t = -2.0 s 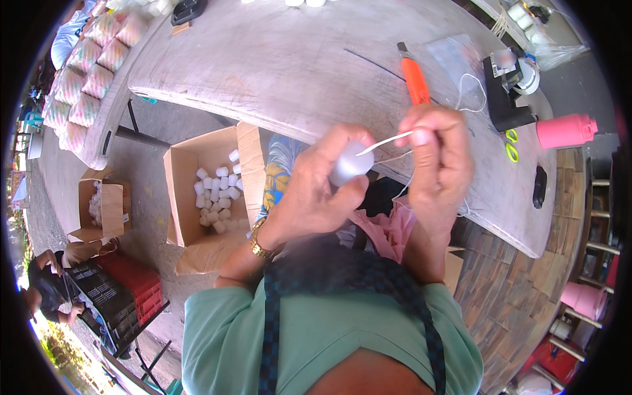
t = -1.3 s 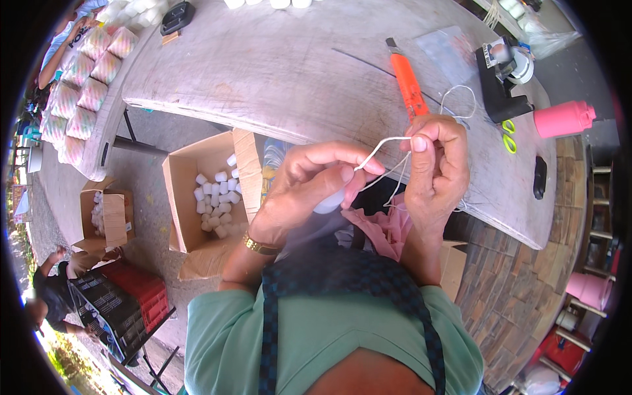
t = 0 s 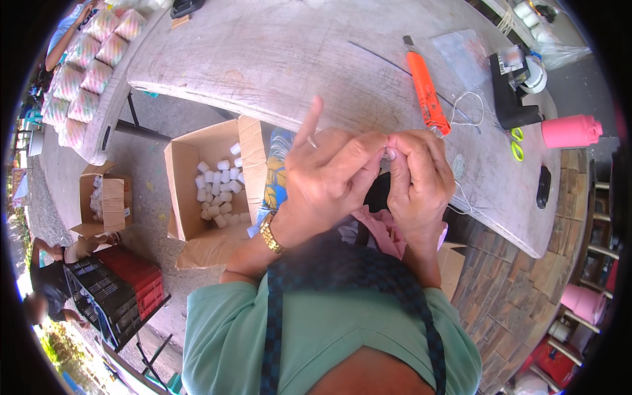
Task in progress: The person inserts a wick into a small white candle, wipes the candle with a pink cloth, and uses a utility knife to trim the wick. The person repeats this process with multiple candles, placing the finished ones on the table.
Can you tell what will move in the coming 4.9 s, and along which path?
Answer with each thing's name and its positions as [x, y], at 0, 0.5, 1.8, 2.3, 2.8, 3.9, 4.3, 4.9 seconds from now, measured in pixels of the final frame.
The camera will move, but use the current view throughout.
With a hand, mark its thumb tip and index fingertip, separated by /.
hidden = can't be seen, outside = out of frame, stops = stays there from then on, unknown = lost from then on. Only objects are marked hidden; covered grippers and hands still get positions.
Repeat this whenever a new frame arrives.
small white candle: hidden [346, 184] hidden hidden [331, 156] [357, 160] [337, 145] [338, 153]
long white wick string: [388, 150] [379, 149] [364, 137] [363, 133] [375, 138] [408, 180] [433, 143] [392, 176]
left hand: [375, 147]/[375, 143] [372, 141]/[378, 147] [338, 114]/[338, 117] [337, 115]/[336, 119] [344, 116]/[343, 124] [374, 206]/[334, 60] [377, 187]/[357, 114] [371, 202]/[370, 118]
right hand: [393, 147]/[393, 139] [386, 150]/[392, 146] [389, 163]/[408, 161] [384, 157]/[392, 146] [391, 164]/[408, 154] [354, 185]/[378, 132] [377, 162]/[383, 152] [400, 167]/[408, 141]

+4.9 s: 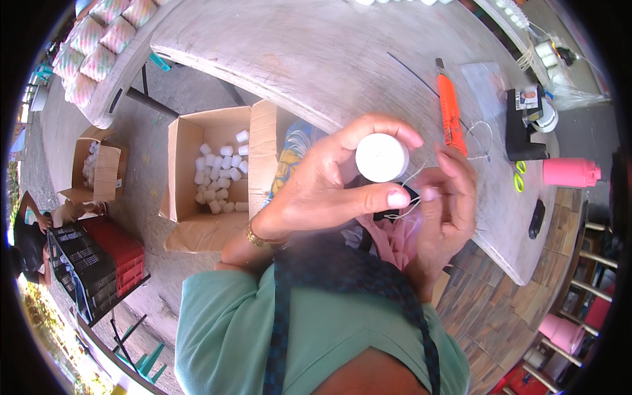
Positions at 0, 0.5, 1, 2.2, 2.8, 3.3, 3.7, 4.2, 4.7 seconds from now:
small white candle: [382, 158] [371, 179] [373, 244] [367, 261] [370, 231] [364, 234] [357, 234] [360, 268] [357, 262]
long white wick string: [415, 188] [405, 194] [428, 213] [408, 200] [408, 193] [405, 191] [398, 192] [390, 194] [406, 281]
left hand: [411, 208]/[413, 131] [353, 167]/[398, 155] [360, 238]/[402, 224] [355, 270]/[388, 255] [357, 216]/[396, 231] [376, 278]/[393, 229] [374, 263]/[384, 232] [337, 285]/[388, 273] [338, 276]/[381, 278]
right hand: [423, 180]/[436, 158] [410, 206]/[411, 198] [448, 224]/[425, 229] [405, 250]/[390, 254] [455, 239]/[450, 245] [413, 266]/[407, 263] [387, 262]/[387, 258] [405, 288]/[403, 281] [396, 296]/[398, 288]

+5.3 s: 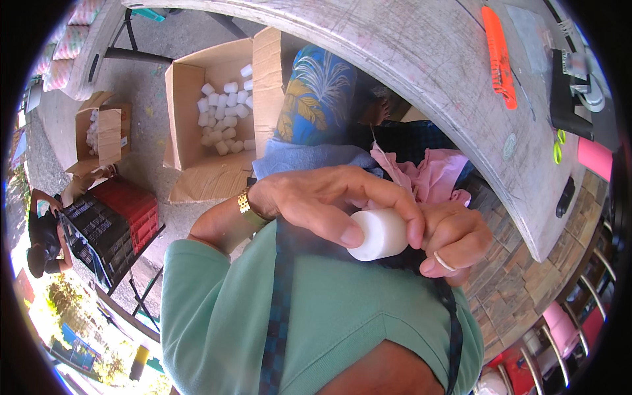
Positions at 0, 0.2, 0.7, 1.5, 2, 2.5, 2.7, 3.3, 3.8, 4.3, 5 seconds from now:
small white candle: [378, 234] [383, 229] [377, 244] [375, 250] [385, 226] [375, 235] [283, 189] [195, 43] [326, 10] outside [281, 43]
long white wick string: [443, 263] [447, 263] [436, 273] [421, 271] [449, 232] [458, 227] [404, 195] [535, 56] outside stops
orange utility knife: [499, 54] [499, 54] [499, 54] [499, 54] [499, 54] [499, 54] [499, 54] [499, 54] [499, 54] [513, 142] [373, 74]
left hand: [351, 252]/[412, 238] [355, 249]/[416, 232] [346, 264]/[409, 247] [346, 268]/[404, 254] [371, 211]/[417, 226] [348, 262]/[408, 228] [196, 222]/[321, 139] [162, 61]/[195, 2] [335, 20]/outside [324, 9]/outside [288, 53]/[284, 15]
right hand: [421, 271]/[430, 268] [417, 273]/[434, 267] [417, 280]/[426, 276] [402, 279]/[412, 273] [444, 248]/[433, 239] [465, 246]/[442, 244] [464, 245]/[452, 243] unknown

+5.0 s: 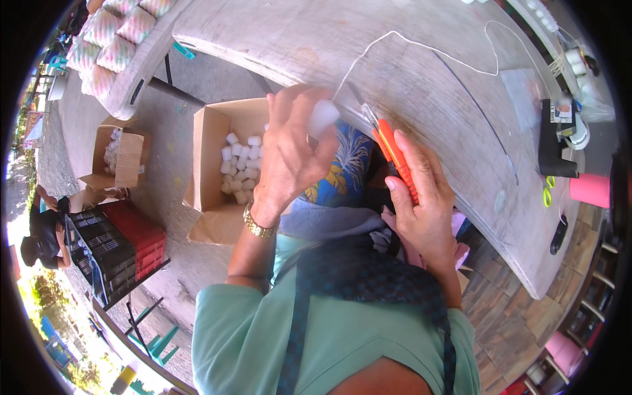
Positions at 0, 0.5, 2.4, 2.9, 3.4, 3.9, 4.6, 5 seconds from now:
small white candle: [322, 118] [315, 117] [329, 118] [304, 42] outside hidden hidden hidden
long white wick string: [454, 58] [454, 58] [454, 58] [454, 58] [454, 58] [467, 68] [463, 62] [458, 66]
orange utility knife: [393, 154] [374, 140] [362, 128] [439, 118] [457, 127] [530, 160] stops
left hand: [326, 128]/[327, 95] [326, 125]/[321, 95] [335, 118]/[334, 94] [323, 41]/[313, 11] outside [388, 102]/[383, 89] [384, 93]/[376, 85] [351, 112]/[334, 106]
right hand: [395, 178]/[399, 133] [378, 171]/[371, 124] [373, 167]/[362, 125] [453, 155]/[461, 112] [466, 155]/[474, 121] [422, 137]/[427, 107] [435, 116]/[421, 88] [371, 107]/[358, 94]

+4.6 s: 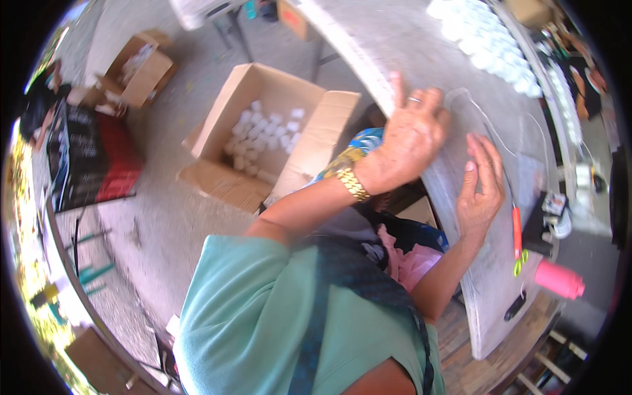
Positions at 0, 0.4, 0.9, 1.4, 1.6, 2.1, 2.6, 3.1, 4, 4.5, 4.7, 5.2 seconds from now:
small white candle: hidden hidden hidden hidden [304, 104] [398, 104] [441, 172] [448, 195] [437, 197] [442, 204] [440, 202] [445, 213]
long white wick string: [494, 133] [489, 134] [492, 144] [490, 152] [490, 146] [499, 145] [507, 157] [502, 162] [500, 161] [502, 165] [503, 171] [502, 171]
left hand: [435, 127]/[432, 119] [406, 129]/[396, 118] [291, 129]/[287, 123] [306, 129]/[301, 119] [313, 111]/[300, 98] [400, 117]/[394, 78] [445, 201]/[458, 134] [439, 204]/[469, 179] [427, 211]/[455, 185] [432, 219]/[453, 190] [427, 215]/[450, 190] [433, 220]/[453, 207]
right hand: [469, 161]/[468, 136] [423, 133]/[420, 118] [438, 146]/[435, 141] [433, 149]/[433, 147] [431, 144]/[430, 141] [451, 159]/[457, 152] [473, 210]/[485, 206] [465, 219]/[479, 216] [462, 226]/[475, 214] [468, 232]/[479, 231] [464, 236]/[473, 240] [465, 214]/[475, 210]

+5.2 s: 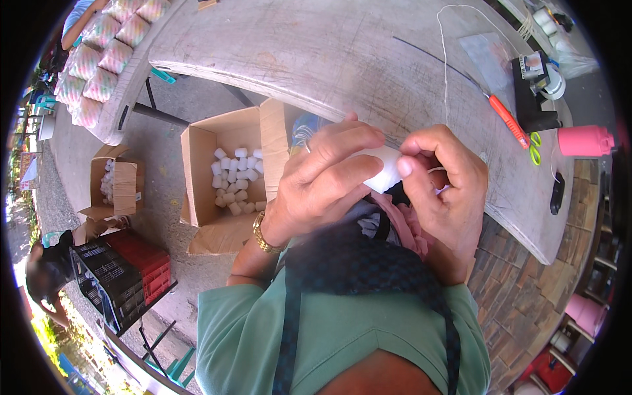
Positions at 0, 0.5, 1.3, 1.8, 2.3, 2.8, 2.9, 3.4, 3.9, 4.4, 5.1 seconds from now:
small white candle: [381, 168] [365, 160] [379, 160] [379, 158] [373, 156] [367, 154] [366, 152] [365, 152] [370, 155] [358, 149] [360, 144]
long white wick string: [445, 71] [442, 70] [438, 66] [437, 66] [430, 69] stops
left hand: [380, 179]/[377, 160] [376, 190]/[367, 141] [392, 197]/[374, 109] [399, 170]/[398, 123] [399, 151]/[409, 137] [410, 158]/[407, 145] [407, 152]/[403, 142] [395, 142]/[397, 141] [397, 147]/[397, 144] [392, 140]/[390, 138] [390, 138]/[388, 128]
right hand: [406, 153]/[416, 143] [422, 166]/[425, 158] [403, 170]/[411, 160] [407, 147]/[414, 138] [411, 143]/[418, 142] [413, 149]/[426, 143] [411, 146]/[425, 137] [409, 136]/[414, 128] [416, 126]/[420, 127] [402, 139]/[414, 131] [402, 132]/[411, 137]

